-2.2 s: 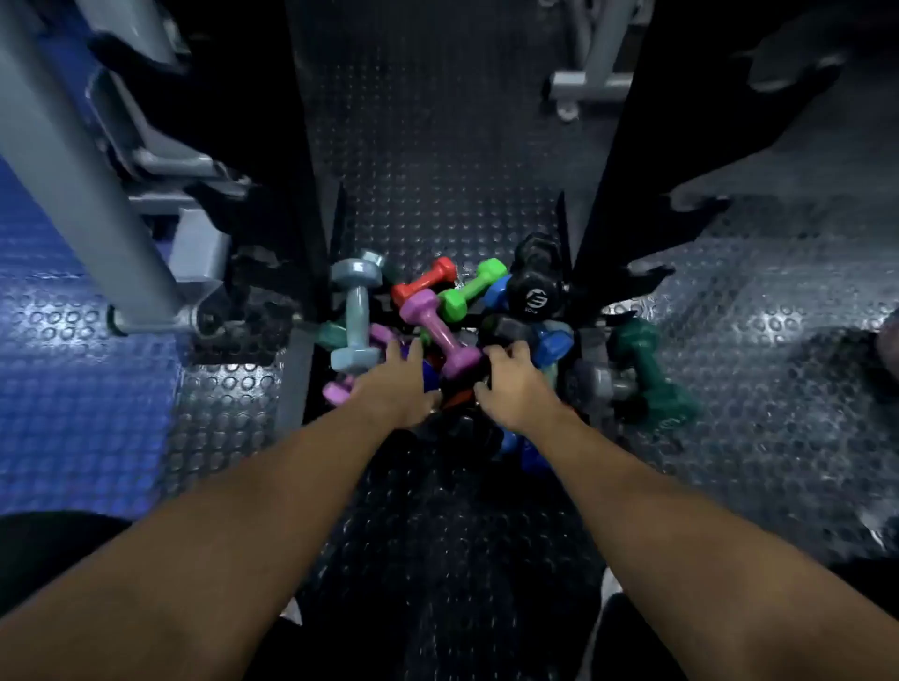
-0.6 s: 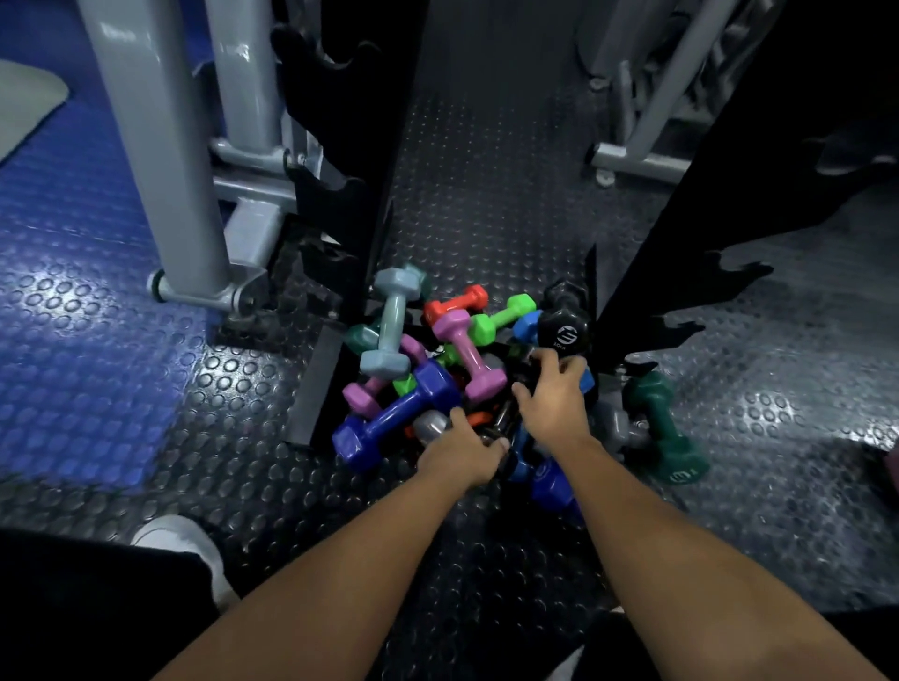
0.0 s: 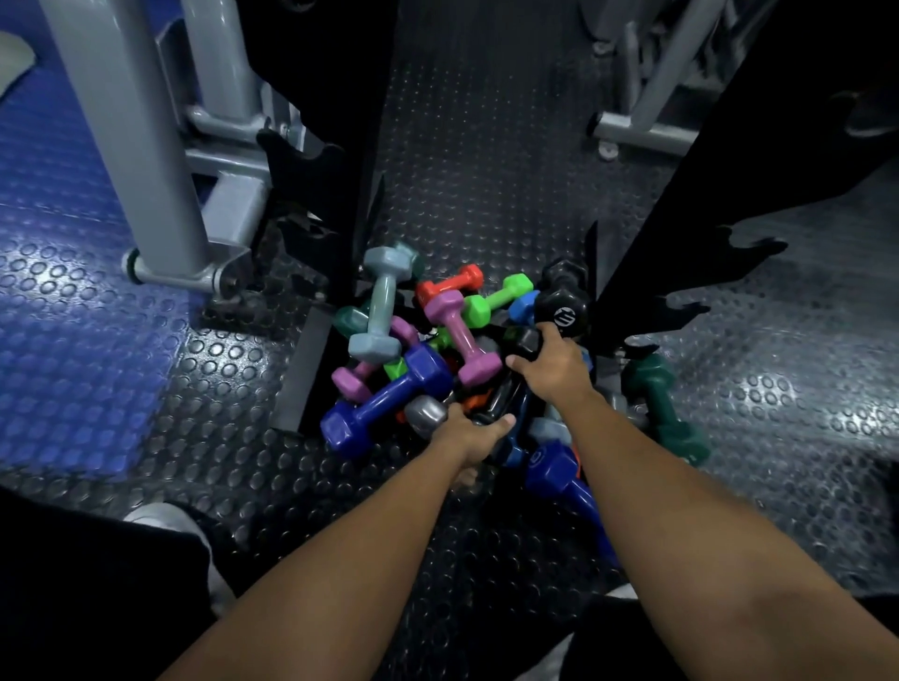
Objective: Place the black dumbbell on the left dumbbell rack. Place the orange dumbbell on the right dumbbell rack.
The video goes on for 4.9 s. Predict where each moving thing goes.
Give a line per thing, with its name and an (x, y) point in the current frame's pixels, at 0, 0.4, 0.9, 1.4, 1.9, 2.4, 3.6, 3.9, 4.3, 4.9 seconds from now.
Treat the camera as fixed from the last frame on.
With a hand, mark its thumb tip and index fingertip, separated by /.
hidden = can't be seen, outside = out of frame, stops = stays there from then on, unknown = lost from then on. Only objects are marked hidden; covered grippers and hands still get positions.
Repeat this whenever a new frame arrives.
black dumbbell: (504, 395) (503, 403) (428, 391) (281, 334) (271, 249) (306, 245) (304, 275) stops
left hand: (516, 416)/(467, 408) (501, 444)/(468, 429) (403, 417)/(378, 373) (227, 317)/(232, 283) (238, 213)/(247, 194) (299, 193)/(310, 162) (300, 310)/(266, 295) (366, 378)/(349, 366) (442, 437)/(424, 418) (470, 442)/(434, 447)
right hand: (509, 359)/(536, 332) (511, 374)/(538, 352) (456, 368)/(496, 351) (317, 420)/(340, 348) (285, 332)/(312, 290) (281, 307)/(308, 288) (368, 397)/(372, 354) (410, 429)/(431, 391) (529, 457)/(538, 422) (491, 422)/(499, 409)

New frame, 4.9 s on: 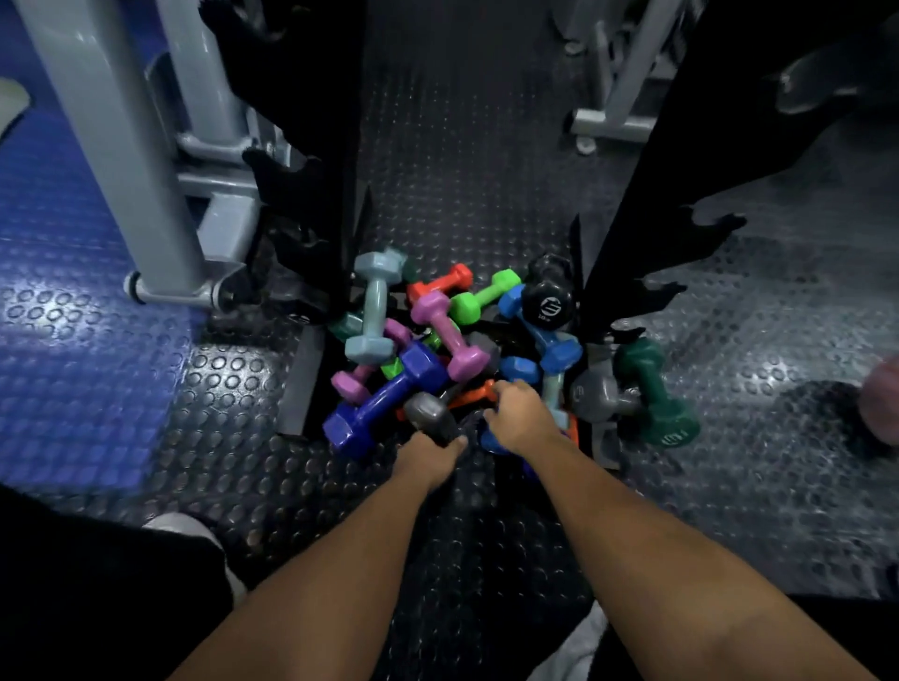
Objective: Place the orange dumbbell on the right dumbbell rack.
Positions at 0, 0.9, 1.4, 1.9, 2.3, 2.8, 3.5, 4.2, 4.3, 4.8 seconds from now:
orange dumbbell: (473, 395) (482, 410) (476, 390) (437, 170) hidden hidden hidden hidden hidden hidden
left hand: (468, 434)/(435, 442) (457, 414)/(421, 428) (441, 377)/(454, 412) (378, 155)/(369, 182) unknown
right hand: (487, 414)/(495, 401) (511, 410)/(503, 397) (508, 395)/(492, 388) (494, 224)/(474, 169) unknown

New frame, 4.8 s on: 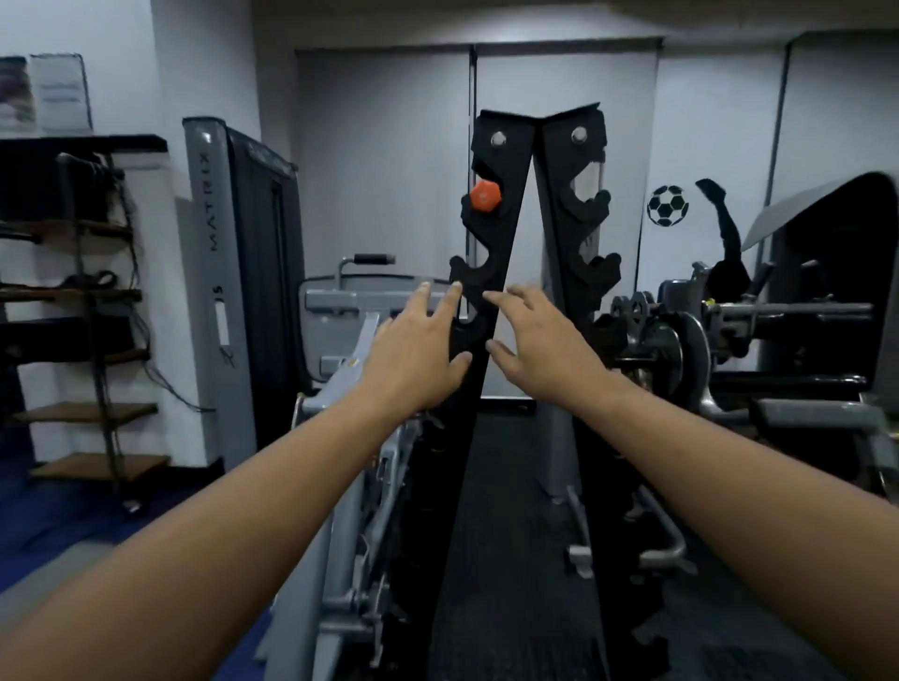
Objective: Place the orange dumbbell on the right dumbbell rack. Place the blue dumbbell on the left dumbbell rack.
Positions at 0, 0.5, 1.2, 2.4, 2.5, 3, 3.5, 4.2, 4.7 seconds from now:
dark blue dumbbell: outside outside outside outside outside outside (361, 664) (388, 646) (391, 657)
left hand: (469, 355)/(452, 280) (474, 524)/(456, 449) outside outside outside outside (335, 654)/(338, 627) (393, 609)/(386, 596) (392, 635)/(397, 613)
right hand: (490, 342)/(489, 291) (491, 501)/(492, 456) outside/(482, 658) outside outside outside outside outside/(408, 680) outside/(396, 669)

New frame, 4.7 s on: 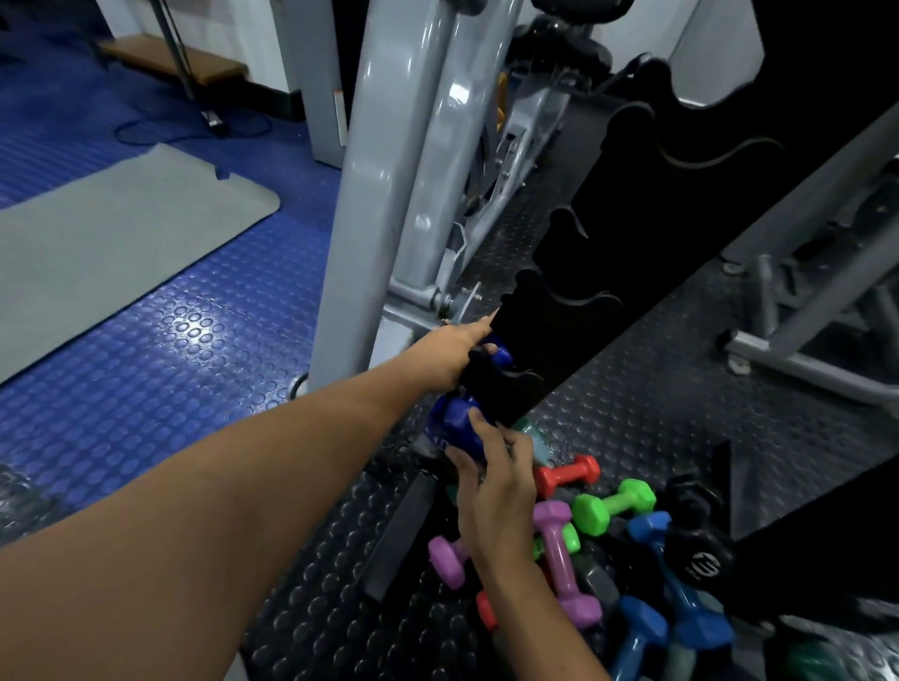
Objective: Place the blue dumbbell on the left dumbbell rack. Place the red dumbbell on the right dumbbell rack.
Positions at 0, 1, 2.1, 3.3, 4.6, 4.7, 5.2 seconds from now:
dark blue dumbbell: (471, 393) (488, 415) stops
red dumbbell: (566, 475) (566, 475) (579, 469) (697, 446) hidden hidden hidden
left hand: (477, 361)/(491, 337) (417, 470)/(375, 457) (586, 490)/(562, 474) (659, 461)/(634, 411) unknown
right hand: (458, 450)/(474, 412) (650, 607)/(661, 569) (594, 470)/(591, 461) (756, 452)/(811, 441) unknown

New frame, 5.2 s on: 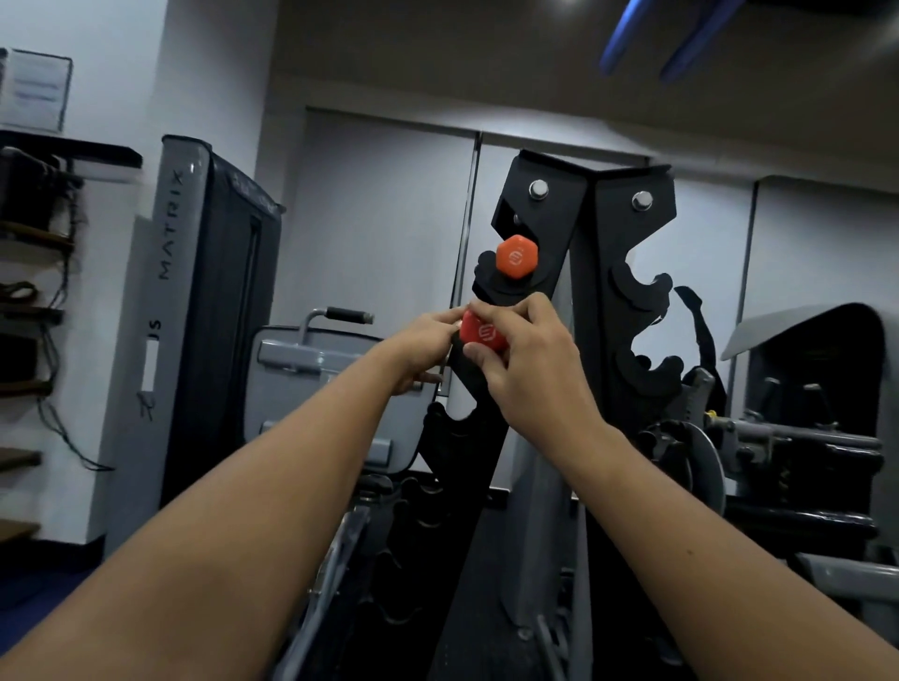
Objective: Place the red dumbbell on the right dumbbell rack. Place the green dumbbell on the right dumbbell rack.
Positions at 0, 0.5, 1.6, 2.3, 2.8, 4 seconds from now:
left hand: (467, 331)/(483, 317) (447, 403)/(430, 356) outside outside outside outside
right hand: (472, 343)/(481, 293) (496, 423)/(511, 353) outside outside outside outside

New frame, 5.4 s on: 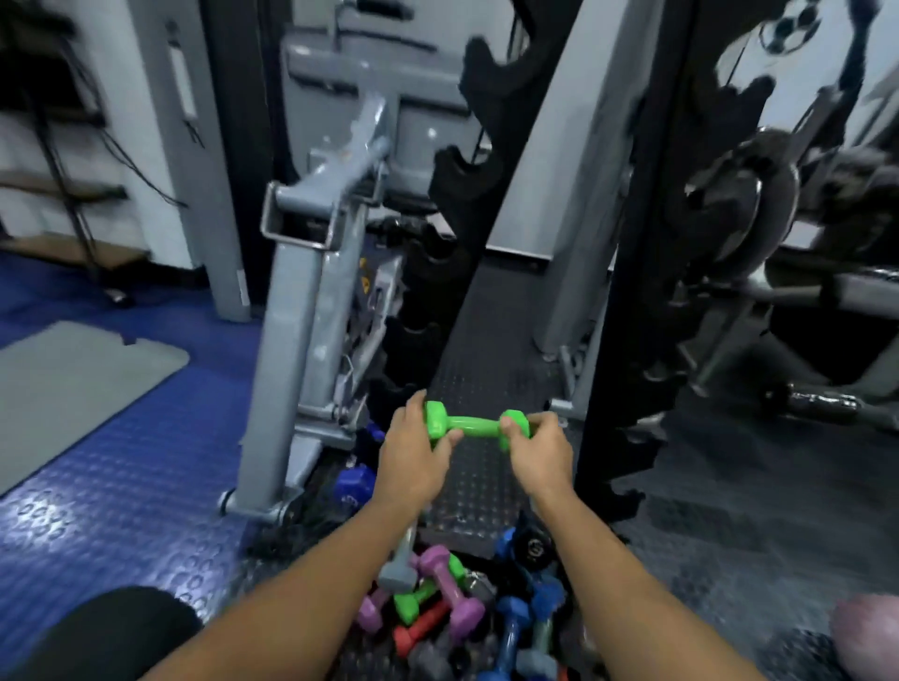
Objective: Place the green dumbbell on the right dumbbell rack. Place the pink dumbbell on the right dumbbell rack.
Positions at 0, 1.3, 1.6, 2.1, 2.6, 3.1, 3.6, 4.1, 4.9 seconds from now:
bright green dumbbell: (475, 425) (474, 22) (492, 28) (494, 44) (494, 43) (494, 43) hidden hidden hidden
left hand: (456, 428)/(420, 389) (449, 13)/outside (463, 14)/(466, 2) (499, 51)/(510, 43) (450, 58)/(449, 54) (459, 273)/(448, 219) (435, 529)/(410, 490) (420, 603)/(420, 569) (430, 567)/(427, 561)
right hand: (505, 415)/(519, 426) (502, 59)/outside (520, 35)/outside (501, 25)/outside (486, 85)/outside (487, 249)/(500, 220) (470, 500)/(477, 487) (473, 610)/(483, 588) (449, 611)/(465, 619)

